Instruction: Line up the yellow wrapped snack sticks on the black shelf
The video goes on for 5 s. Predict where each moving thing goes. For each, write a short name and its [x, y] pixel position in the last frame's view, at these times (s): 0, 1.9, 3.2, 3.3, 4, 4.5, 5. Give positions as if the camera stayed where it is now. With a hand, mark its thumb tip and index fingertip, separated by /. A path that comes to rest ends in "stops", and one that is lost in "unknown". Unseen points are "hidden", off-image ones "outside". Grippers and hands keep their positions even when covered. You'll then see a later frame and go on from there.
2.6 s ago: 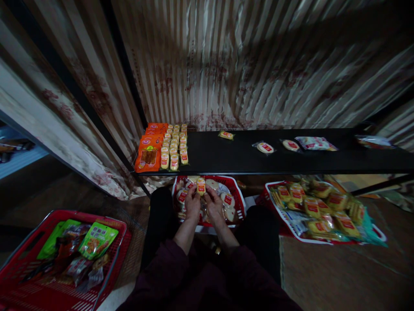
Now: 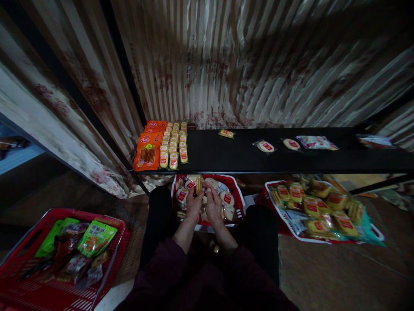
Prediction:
small yellow wrapped snack stick pack: [199, 184] [197, 182] [190, 164] [189, 162] [185, 158] stops
right hand: [209, 189]/[205, 182] [203, 189]/[200, 185] [193, 167]/[193, 163] [192, 165]/[192, 161] [188, 162]/[188, 159] stops

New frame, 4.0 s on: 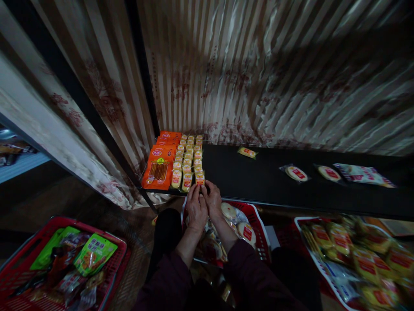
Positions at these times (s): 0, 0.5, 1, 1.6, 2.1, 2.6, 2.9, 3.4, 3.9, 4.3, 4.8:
left hand: [201, 195]/[202, 186] [200, 195]/[201, 186] [200, 197]/[200, 185] [194, 201]/[195, 190] [194, 198]/[195, 186] [194, 199]/[196, 187] [196, 200]/[198, 187] [195, 207]/[198, 195] [202, 228]/[209, 223] [192, 258]/[200, 239] [194, 244]/[200, 239]
right hand: [203, 186]/[203, 181] [202, 185]/[203, 179] [201, 185]/[202, 179] [200, 184]/[202, 179] [199, 184]/[201, 178] [198, 184]/[201, 178] [200, 185]/[202, 179] [209, 190]/[208, 184] [222, 229]/[221, 221] [215, 251]/[217, 233] [221, 245]/[221, 238]

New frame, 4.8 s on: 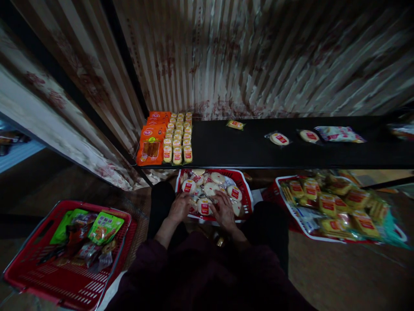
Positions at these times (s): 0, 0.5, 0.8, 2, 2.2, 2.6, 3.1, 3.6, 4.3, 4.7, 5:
round white rice cracker pack: [204, 207] [209, 205] [213, 204] stops
round white rice cracker pack: [189, 187] [193, 191] [196, 191] [198, 191] [201, 191] [201, 191] [199, 191] stops
left hand: [189, 206]/[194, 202] [190, 188]/[190, 186] [191, 189]/[191, 187] [195, 188]/[194, 188] [198, 194]/[196, 185] [196, 194]/[196, 185] [201, 198]/[194, 185] [192, 193]/[190, 185] [195, 195]/[192, 187] [192, 193]/[190, 186] [191, 191]/[190, 185]
right hand: [212, 204]/[212, 199] [222, 199]/[220, 201] [225, 199]/[224, 199] [223, 199]/[222, 198] [222, 199]/[221, 198] [225, 199]/[223, 198] [234, 196]/[237, 194] [237, 194]/[235, 191] [227, 197]/[228, 190] stops

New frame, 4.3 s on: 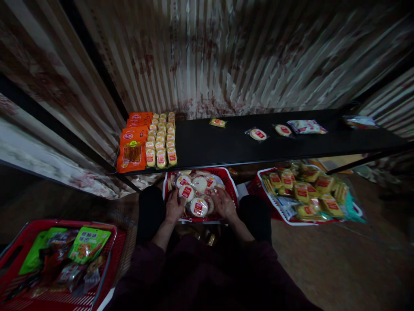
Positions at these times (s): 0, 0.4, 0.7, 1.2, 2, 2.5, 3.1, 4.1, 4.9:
left hand: [182, 197]/[178, 188] [179, 195]/[177, 188] [177, 194]/[176, 187] [199, 212]/[197, 195] [174, 194]/[171, 186] [182, 199]/[180, 190] [178, 195]/[176, 191] [182, 198]/[178, 190] [182, 198]/[179, 190]
right hand: [213, 195]/[214, 188] [210, 198]/[212, 189] [211, 196]/[212, 189] [208, 198]/[210, 190] [210, 197]/[213, 189] [209, 197]/[211, 189] [205, 206]/[206, 194] [201, 206]/[202, 194] [201, 205]/[202, 194]

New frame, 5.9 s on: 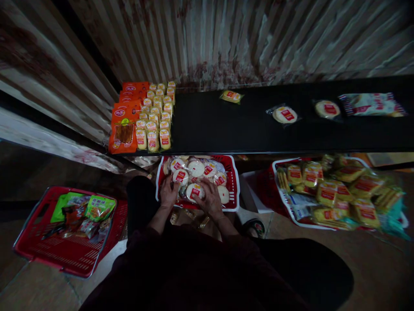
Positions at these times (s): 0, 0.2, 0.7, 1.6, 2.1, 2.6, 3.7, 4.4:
round white rice cracker pack: [195, 193] [194, 194] [198, 192] [200, 206] [199, 210] [202, 206] hidden [236, 224]
left hand: [176, 183]/[173, 176] [176, 183]/[173, 176] [176, 183]/[174, 176] [180, 183]/[177, 177] [180, 184]/[178, 177] [181, 183]/[178, 177] [204, 181]/[200, 170] [241, 202]/[244, 192]
right hand: [195, 195]/[197, 183] [195, 195]/[197, 184] [196, 195]/[198, 183] [201, 200]/[202, 188] [202, 201]/[206, 186] [202, 200]/[206, 186] [277, 182]/[284, 173] [280, 190]/[283, 174]

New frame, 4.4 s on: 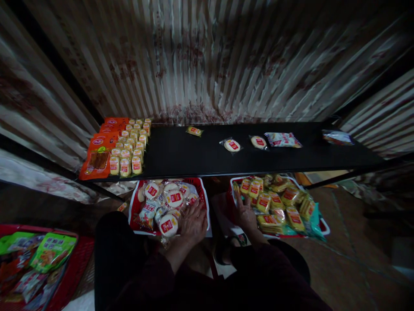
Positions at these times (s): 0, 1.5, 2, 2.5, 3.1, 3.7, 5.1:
red basket of yellow snack packs: [276, 206] [267, 207] [267, 208] [262, 207] [257, 207] stops
red basket of round rice crackers: [169, 206] hidden hidden [178, 210] stops
right hand: [237, 206]/[237, 191] [225, 204]/[226, 190] [226, 205]/[226, 190] [221, 202]/[223, 188] [219, 200]/[219, 187] [216, 204]/[217, 188] [231, 188]/[238, 179]

